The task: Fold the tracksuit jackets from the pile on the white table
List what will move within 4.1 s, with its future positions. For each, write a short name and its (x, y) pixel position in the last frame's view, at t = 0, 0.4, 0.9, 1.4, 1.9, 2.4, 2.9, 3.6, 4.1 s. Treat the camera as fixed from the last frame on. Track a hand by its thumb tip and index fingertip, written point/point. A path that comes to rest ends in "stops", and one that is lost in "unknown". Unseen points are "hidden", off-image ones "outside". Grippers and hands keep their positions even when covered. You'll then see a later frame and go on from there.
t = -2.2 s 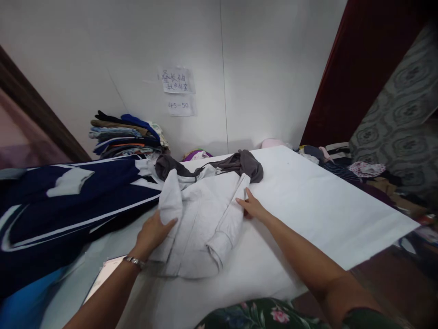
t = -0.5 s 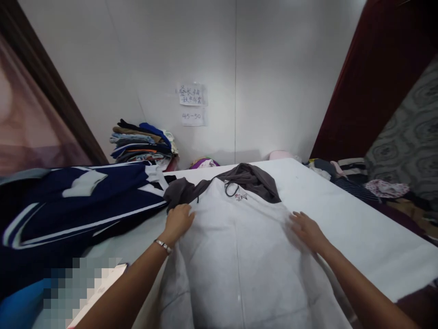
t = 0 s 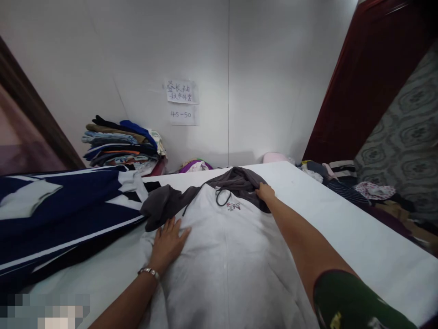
light grey hooded jacket with dark sleeves: (224, 242) (224, 242) (224, 243) (223, 239) (225, 242) (227, 241) (228, 240) (228, 252) (228, 270)
left hand: (187, 231)/(180, 221) (187, 231)/(180, 221) (187, 231)/(180, 221) (187, 232)/(180, 221) (186, 228)/(181, 221) (183, 199)/(188, 191) (180, 193)/(176, 191) (185, 240)/(184, 228) (131, 318)/(138, 288)

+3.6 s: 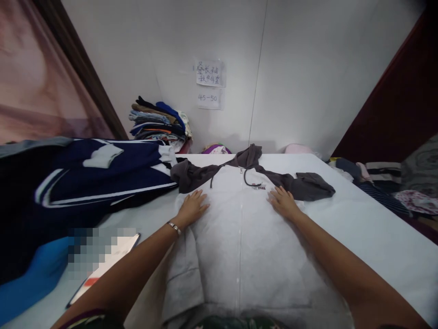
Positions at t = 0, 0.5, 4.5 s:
light grey hooded jacket with dark sleeves: (241, 224) (240, 236) (233, 222)
left hand: (206, 206)/(205, 197) (168, 248)/(171, 231) (195, 251)/(196, 230)
right hand: (271, 201)/(269, 195) (309, 256)/(308, 243) (295, 178)/(296, 174)

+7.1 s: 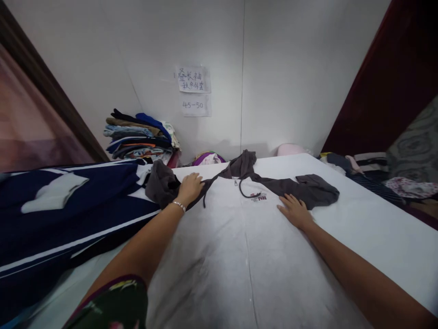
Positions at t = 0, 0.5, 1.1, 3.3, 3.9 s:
light grey hooded jacket with dark sleeves: (246, 233) (245, 234) (245, 241) (249, 250) (249, 250)
left hand: (202, 186)/(201, 181) (211, 200)/(208, 191) (195, 233)/(195, 220) (138, 321)/(136, 295) (187, 257)/(181, 244)
right hand: (279, 206)/(280, 198) (279, 206)/(279, 198) (316, 215)/(310, 209) (325, 306)/(313, 277) (296, 280)/(285, 257)

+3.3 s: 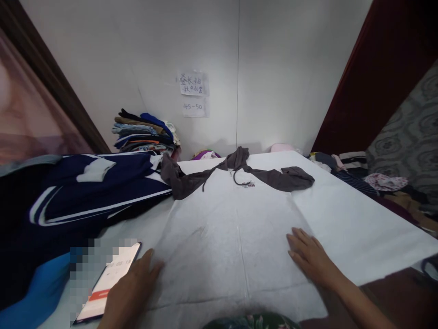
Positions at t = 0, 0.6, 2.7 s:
light grey hooded jacket with dark sleeves: (239, 219) (239, 219) (231, 210)
left hand: (157, 261)/(153, 249) (192, 223)/(186, 216) unknown
right hand: (291, 251)/(285, 236) (271, 233)/(265, 221) (303, 167)/(301, 166)

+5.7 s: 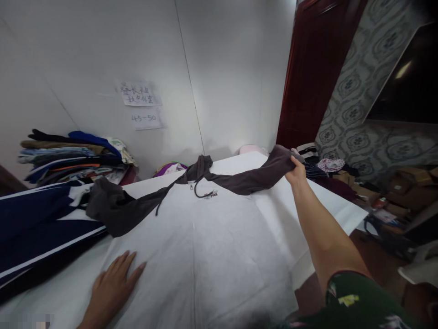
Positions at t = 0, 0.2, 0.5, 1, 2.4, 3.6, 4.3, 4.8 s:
light grey hooded jacket with dark sleeves: (195, 233) (194, 240) (196, 249) (194, 250) (170, 257) (181, 249) (183, 235) (184, 232)
left hand: (141, 264)/(140, 256) (147, 248)/(145, 243) (201, 213)/(214, 216) (207, 194)/(212, 190) (174, 197)/(177, 188) (188, 232)/(186, 230) (186, 218)/(186, 221) (199, 222)/(194, 212)
right hand: (290, 157)/(292, 153) (275, 161)/(278, 156) (221, 232)/(214, 219) (273, 249)/(272, 231) (213, 246)/(212, 233) (223, 225)/(232, 206) (213, 193)/(212, 182) (205, 195)/(209, 188)

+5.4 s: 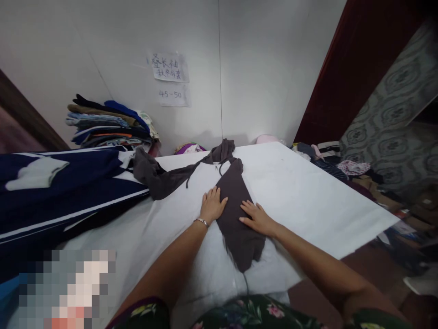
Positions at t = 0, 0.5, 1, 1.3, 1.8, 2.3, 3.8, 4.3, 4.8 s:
light grey hooded jacket with dark sleeves: (209, 208) (209, 208) (209, 208) (209, 208) (209, 208) (208, 223) (210, 221) (210, 222) (207, 223)
left hand: (226, 198)/(220, 188) (242, 216)/(237, 203) (249, 261)/(246, 237) (261, 311)/(259, 260) (180, 216)/(180, 210) (160, 199)/(154, 198) (192, 211)/(199, 203) (164, 234)/(167, 217) (154, 238)/(151, 228)
right hand: (239, 218)/(238, 206) (259, 262)/(252, 240) (274, 242)/(271, 224) (264, 235)/(264, 216) (252, 232)/(247, 214) (237, 242)/(234, 226) (237, 203)/(235, 199) (216, 170)/(219, 168) (207, 157)/(210, 161)

